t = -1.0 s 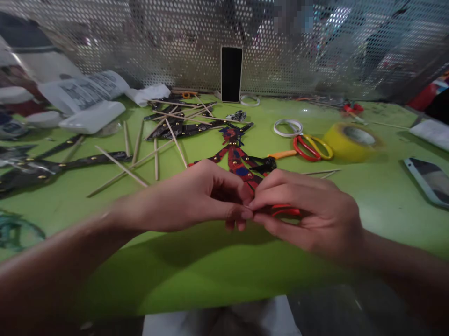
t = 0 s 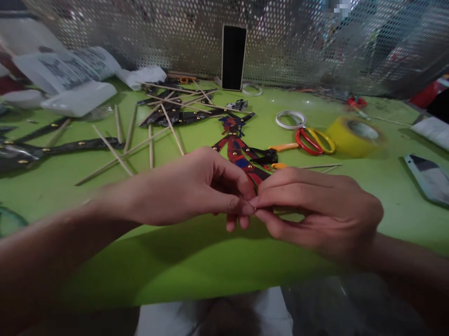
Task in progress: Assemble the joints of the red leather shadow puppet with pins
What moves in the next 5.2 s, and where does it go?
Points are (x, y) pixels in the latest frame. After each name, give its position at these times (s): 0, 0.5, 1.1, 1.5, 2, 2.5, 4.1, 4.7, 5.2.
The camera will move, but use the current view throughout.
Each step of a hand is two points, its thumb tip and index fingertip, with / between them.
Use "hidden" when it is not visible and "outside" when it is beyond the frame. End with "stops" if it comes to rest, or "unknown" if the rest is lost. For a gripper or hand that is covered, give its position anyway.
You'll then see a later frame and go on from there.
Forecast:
jointed bamboo stick linkage: (255, 208) (256, 207) (252, 194) (253, 198) (236, 132) (197, 52) hidden (113, 129) outside
left hand: (248, 212)/(253, 226) (253, 211)/(253, 226) (240, 202)/(238, 210) (237, 194)/(245, 199) (196, 138)/(198, 147) (142, 59)/(147, 84) unknown
right hand: (258, 208)/(252, 216) (259, 206)/(251, 214) (262, 199)/(251, 198) (270, 208)/(253, 196) (318, 145)/(304, 134) (300, 147)/(292, 140) (290, 150)/(282, 146) (289, 155)/(281, 152) (287, 155)/(279, 152)

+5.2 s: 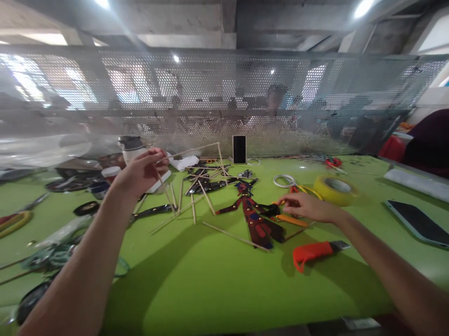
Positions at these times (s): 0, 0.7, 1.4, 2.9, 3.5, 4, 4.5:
jointed bamboo stick linkage: (195, 149) (197, 159) (193, 147) (175, 143) (194, 154) (185, 178) (186, 183)
left hand: (162, 150)/(160, 154) (160, 151)/(159, 154) (155, 154)/(154, 150) (142, 163)/(145, 147) (164, 156)/(161, 159) (175, 176)/(175, 176) (178, 184)/(176, 181)

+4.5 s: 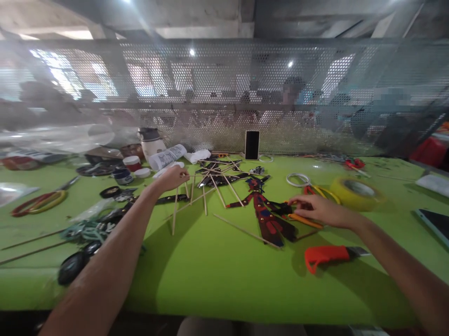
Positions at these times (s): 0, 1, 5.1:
jointed bamboo stick linkage: (199, 175) (197, 180) (212, 188)
left hand: (191, 176)/(190, 173) (184, 186)/(183, 182) unknown

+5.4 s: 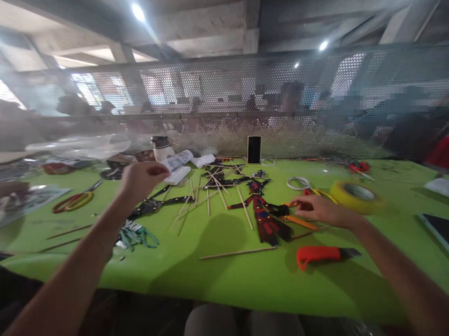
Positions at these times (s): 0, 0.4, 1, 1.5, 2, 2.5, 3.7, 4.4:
left hand: (171, 176)/(168, 173) (255, 199)/(252, 201) (250, 193)/(247, 197) (257, 204)/(253, 207) (257, 211)/(253, 210) (254, 210)/(251, 207) (237, 217)/(236, 217) (81, 291)/(80, 285)
right hand: (294, 211)/(290, 209) (304, 264)/(302, 249) (300, 208)/(302, 209) (295, 199)/(298, 199) (300, 195)/(301, 195) (298, 197)/(300, 196) (296, 202)/(298, 204) (288, 204)/(288, 202)

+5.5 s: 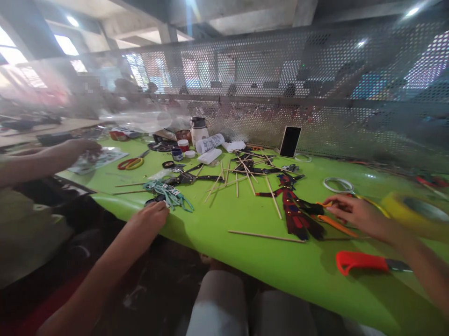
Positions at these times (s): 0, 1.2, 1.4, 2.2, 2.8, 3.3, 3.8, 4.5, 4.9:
left hand: (163, 215)/(167, 223) (172, 212)/(174, 211) (177, 214)/(179, 212) (206, 207)/(209, 205) (203, 218)/(208, 217) (180, 217)/(184, 215) (156, 241)/(163, 236) (256, 217)/(259, 222) (274, 209)/(279, 209)
right hand: (325, 209)/(322, 207) (326, 209)/(324, 211) (330, 206)/(328, 208) (270, 207)/(265, 210) (259, 209)/(260, 209) (270, 205)/(265, 205) (271, 206)/(265, 213) (302, 204)/(312, 208) (316, 202)/(324, 210)

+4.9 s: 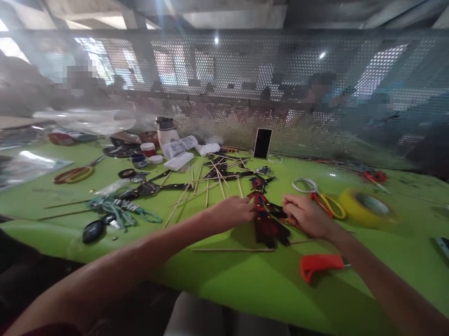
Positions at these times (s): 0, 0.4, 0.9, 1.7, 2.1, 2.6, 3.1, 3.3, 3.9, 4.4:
left hand: (245, 215)/(250, 215) (251, 220)/(255, 221) (251, 218)/(265, 217) (259, 226)/(264, 227) (257, 222)/(260, 222) (255, 222)/(265, 222) (257, 229)/(263, 227) (255, 226)/(260, 230) (254, 230)/(256, 232) (253, 227)/(260, 232)
right hand: (283, 206)/(290, 214) (276, 208)/(281, 215) (267, 214)/(275, 216) (264, 221)/(262, 226) (262, 216)/(263, 211) (265, 217)/(267, 211) (263, 223)/(269, 220) (259, 227)/(266, 223) (261, 234)/(262, 232) (268, 233)/(271, 237)

